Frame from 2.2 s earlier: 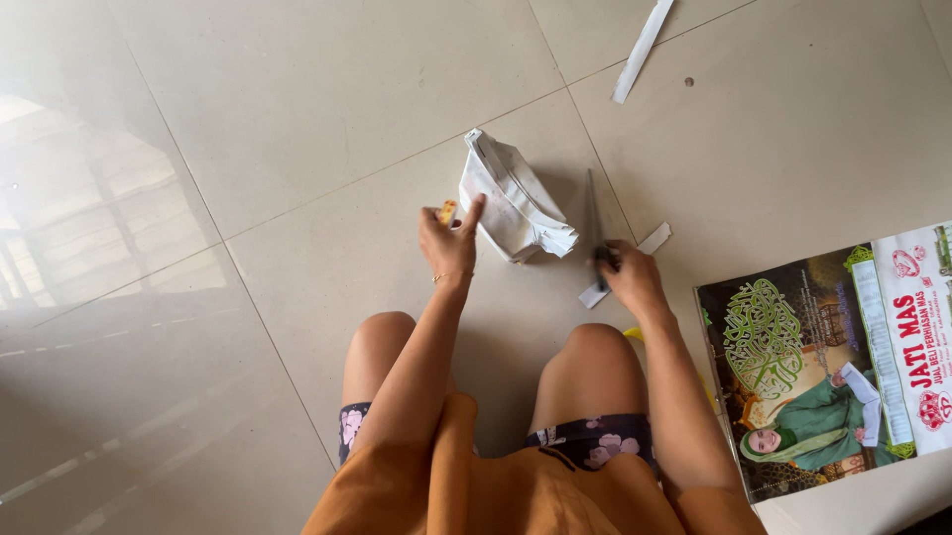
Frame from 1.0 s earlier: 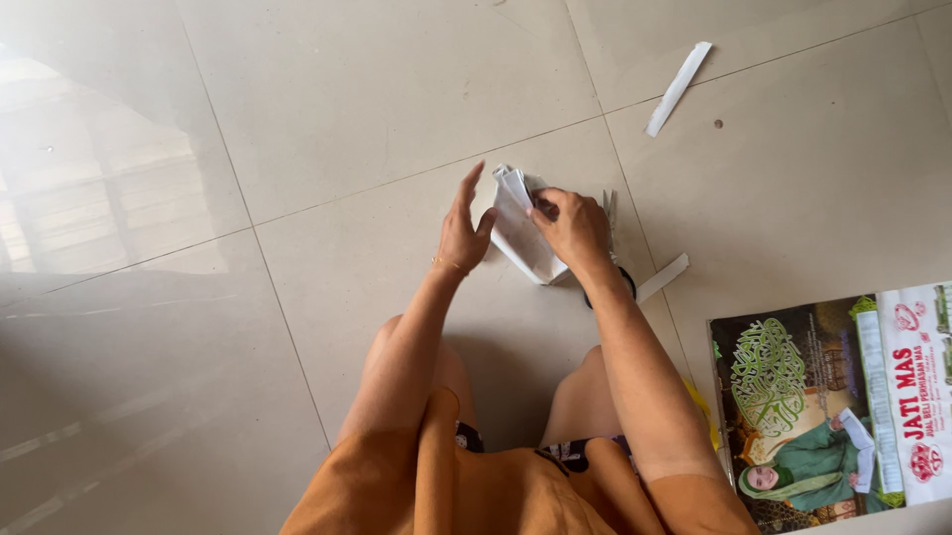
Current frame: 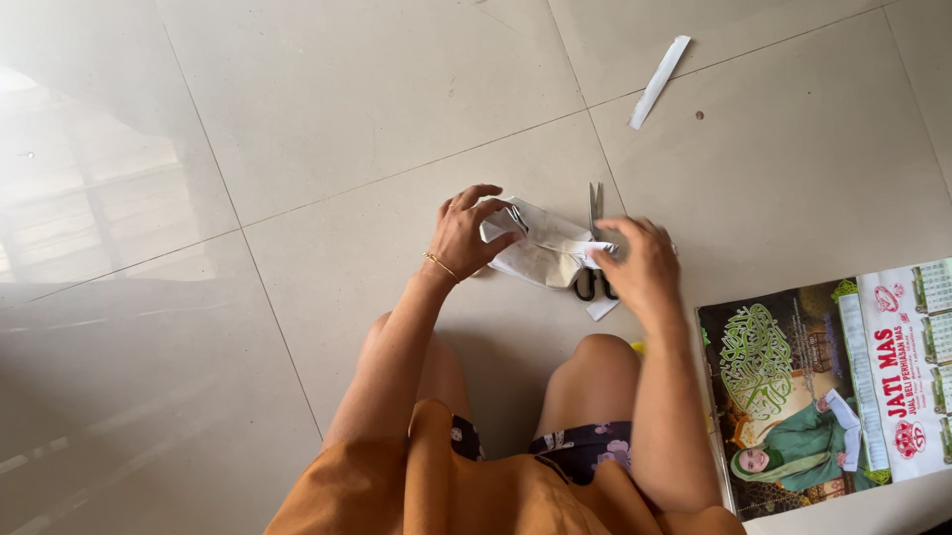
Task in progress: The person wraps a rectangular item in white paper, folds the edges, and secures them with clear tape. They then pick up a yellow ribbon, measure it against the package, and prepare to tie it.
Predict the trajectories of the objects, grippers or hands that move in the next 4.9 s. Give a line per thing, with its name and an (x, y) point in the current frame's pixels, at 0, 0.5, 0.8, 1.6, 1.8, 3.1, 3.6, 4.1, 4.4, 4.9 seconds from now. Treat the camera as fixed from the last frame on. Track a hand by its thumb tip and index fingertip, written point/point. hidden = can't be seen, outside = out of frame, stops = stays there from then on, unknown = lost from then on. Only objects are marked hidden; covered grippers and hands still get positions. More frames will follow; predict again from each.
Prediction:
white paper-wrapped package: (538, 245) (541, 250) (545, 249) (544, 251) (544, 249) (540, 250) (539, 248) (549, 240) (555, 214) (563, 202)
left hand: (505, 233)/(508, 208) (532, 223)/(534, 216) (538, 216)/(551, 207) (506, 228)/(546, 207) (513, 231)/(546, 207) (549, 211)/(569, 173) (558, 225)/(567, 192) (545, 202)/(574, 172) (543, 191)/(555, 163) (545, 214)/(562, 171)
right hand: (592, 249)/(605, 225) (569, 242)/(575, 223) (571, 238)/(567, 216) (584, 259)/(580, 233) (573, 251)/(571, 232) (550, 226)/(563, 221) (549, 224)/(561, 214) (553, 241)/(556, 231) (542, 216)/(550, 202) (545, 211)/(562, 208)

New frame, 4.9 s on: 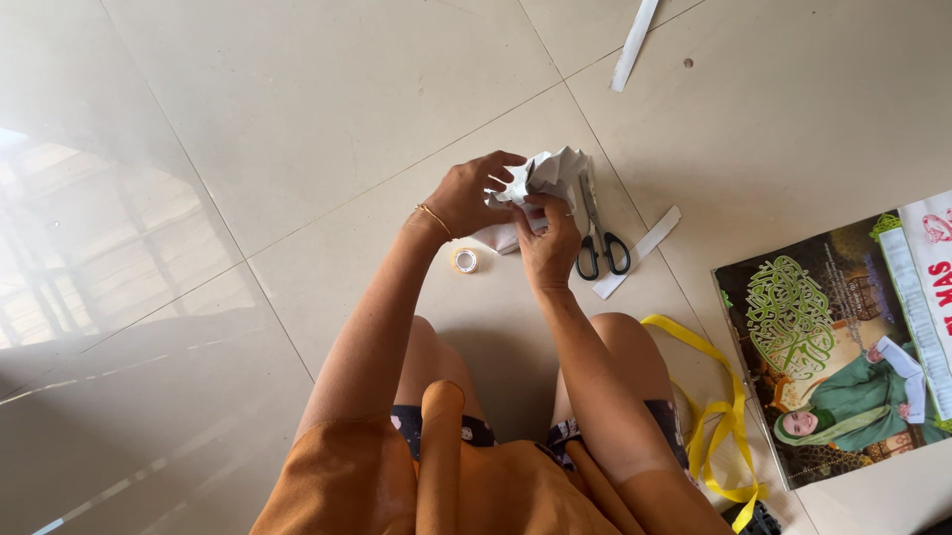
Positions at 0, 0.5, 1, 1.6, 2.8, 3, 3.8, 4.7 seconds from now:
white paper-wrapped package: (530, 195) (529, 196) (526, 195) (514, 200) (521, 196) (523, 197) (496, 208) (496, 206)
left hand: (511, 211)/(521, 164) (489, 196)/(522, 143) (501, 196)/(523, 126) (501, 189)/(519, 173) (500, 185)/(501, 182) (514, 186)/(517, 176) (469, 230)/(449, 192) (485, 222)/(452, 179)
right hand: (515, 207)/(530, 201) (524, 199)/(530, 192) (516, 206)/(521, 200) (510, 203)/(512, 194) (509, 197)/(517, 192) (511, 195)/(519, 196) (509, 212)/(516, 202) (547, 202)/(558, 186)

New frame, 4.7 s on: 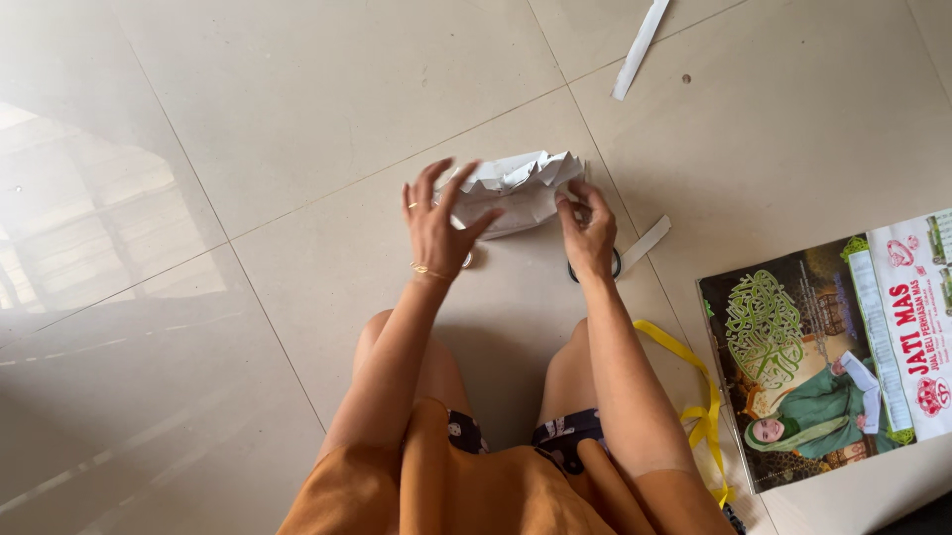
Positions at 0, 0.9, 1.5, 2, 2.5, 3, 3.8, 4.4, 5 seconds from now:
yellow ribbon: (702, 415) (702, 415) (702, 415) (702, 415) (702, 415) (680, 368) (686, 400) (668, 449) (648, 533)
left hand: (500, 210)/(473, 165) (541, 172)/(533, 158) (481, 210)/(477, 162) (481, 179)/(451, 137) (466, 198)/(450, 187) (484, 226)/(465, 210) (583, 329)/(584, 275) (342, 205)/(393, 174) (584, 278)/(598, 190)
right hand: (559, 196)/(570, 182) (539, 191)/(556, 187) (546, 192)/(566, 179) (542, 194)/(557, 194) (554, 211)/(556, 200) (692, 314)/(695, 303) (661, 283)/(665, 271) (781, 231)/(774, 227) (613, 268)/(618, 238)

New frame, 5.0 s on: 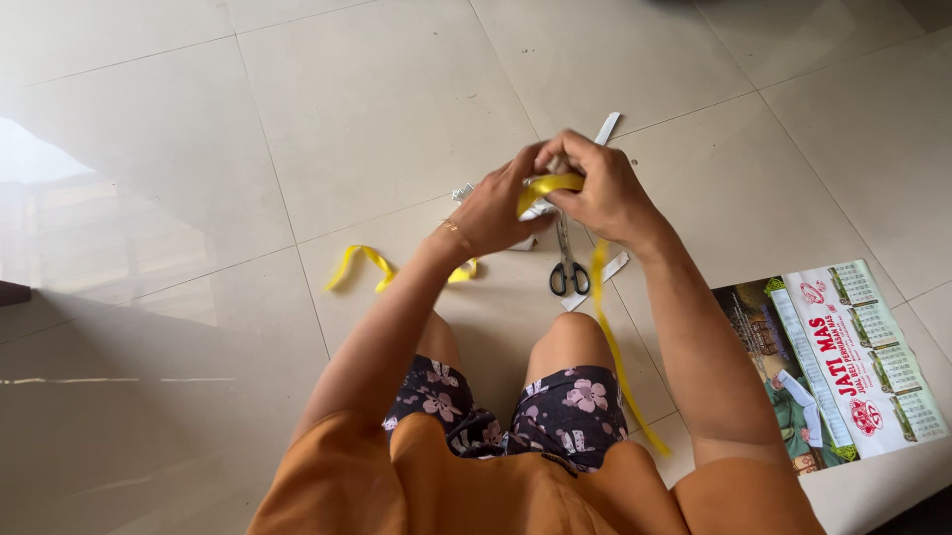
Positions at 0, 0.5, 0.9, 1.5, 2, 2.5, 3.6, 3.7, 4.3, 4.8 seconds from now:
yellow ribbon: (550, 184) (546, 148) (563, 115) (550, 200) (597, 125) (471, 118) (467, 219) (478, 225) (513, 177) (515, 164)
left hand: (540, 213)/(540, 148) (517, 120)/(530, 83) (507, 139)/(502, 135) (591, 141)/(590, 26) unknown
right hand: (552, 187)/(552, 166) (563, 139)/(554, 147) (665, 115)/(650, 125) (522, 191)/(525, 177) (565, 143)/(543, 160) (604, 183)/(594, 203) (567, 176)/(556, 202) (549, 178)/(541, 206) (590, 172)/(589, 201) (538, 231)/(539, 229)

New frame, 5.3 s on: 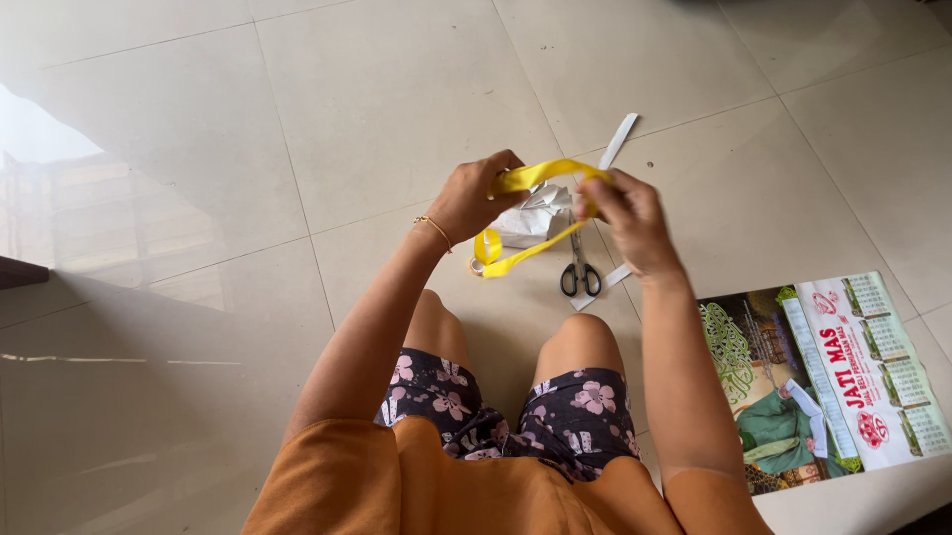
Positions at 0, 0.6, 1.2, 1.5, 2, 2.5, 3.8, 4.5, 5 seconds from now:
yellow ribbon: (544, 171) (509, 214) (528, 216) (531, 211) (529, 206) (548, 197) (550, 167) (558, 198) (560, 177)
left hand: (523, 188)/(516, 175) (504, 194)/(532, 178) (492, 230)/(527, 190) (531, 205)/(530, 177) (538, 168)/(527, 136) (529, 97)/(546, 76) (415, 227)/(408, 213) (573, 195)/(581, 159) (534, 193)/(537, 206)
right hand: (595, 184)/(580, 193) (568, 210)/(551, 226) (568, 181)/(553, 186) (558, 186)/(548, 186) (556, 184)/(545, 189) (524, 227)/(521, 236) (670, 118)/(661, 156) (566, 166)/(566, 192) (618, 156)/(608, 187)

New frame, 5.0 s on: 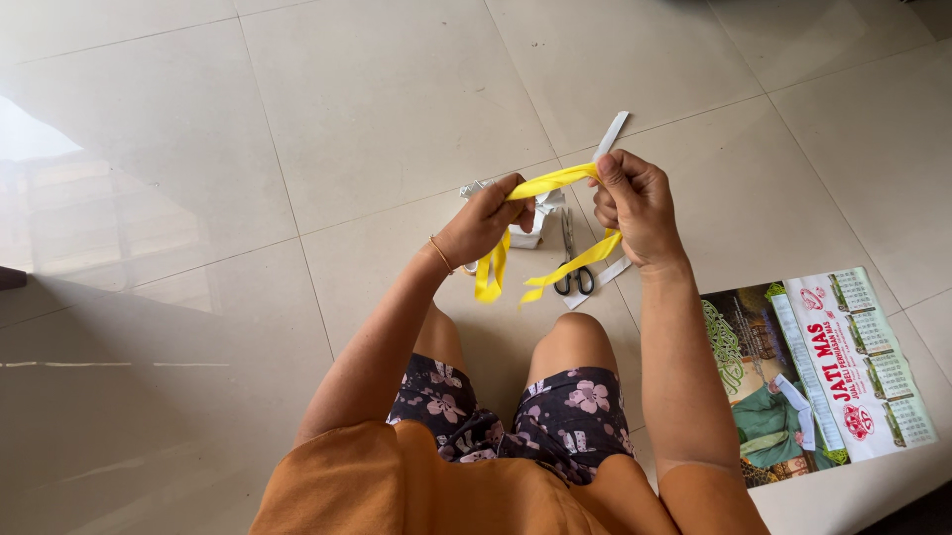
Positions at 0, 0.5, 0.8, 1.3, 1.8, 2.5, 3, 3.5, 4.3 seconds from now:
yellow ribbon: (550, 180) (550, 169) (554, 167) (550, 188) (550, 202) (523, 244) (545, 208) (540, 172) (533, 234)
left hand: (525, 196)/(528, 209) (516, 186)/(520, 197) (522, 187)/(528, 199) (537, 229)/(522, 196) (519, 225)/(540, 255) (475, 253)/(481, 253) (445, 196)/(448, 227) (397, 157)/(415, 173) (421, 152)/(446, 176)
right hand: (608, 158)/(599, 189) (600, 158)/(590, 182) (608, 156)/(591, 172) (595, 152)/(573, 165) (575, 171)/(559, 182) (596, 245)/(596, 267) (652, 205)/(641, 233) (689, 186)/(674, 208) (652, 189)/(631, 205)

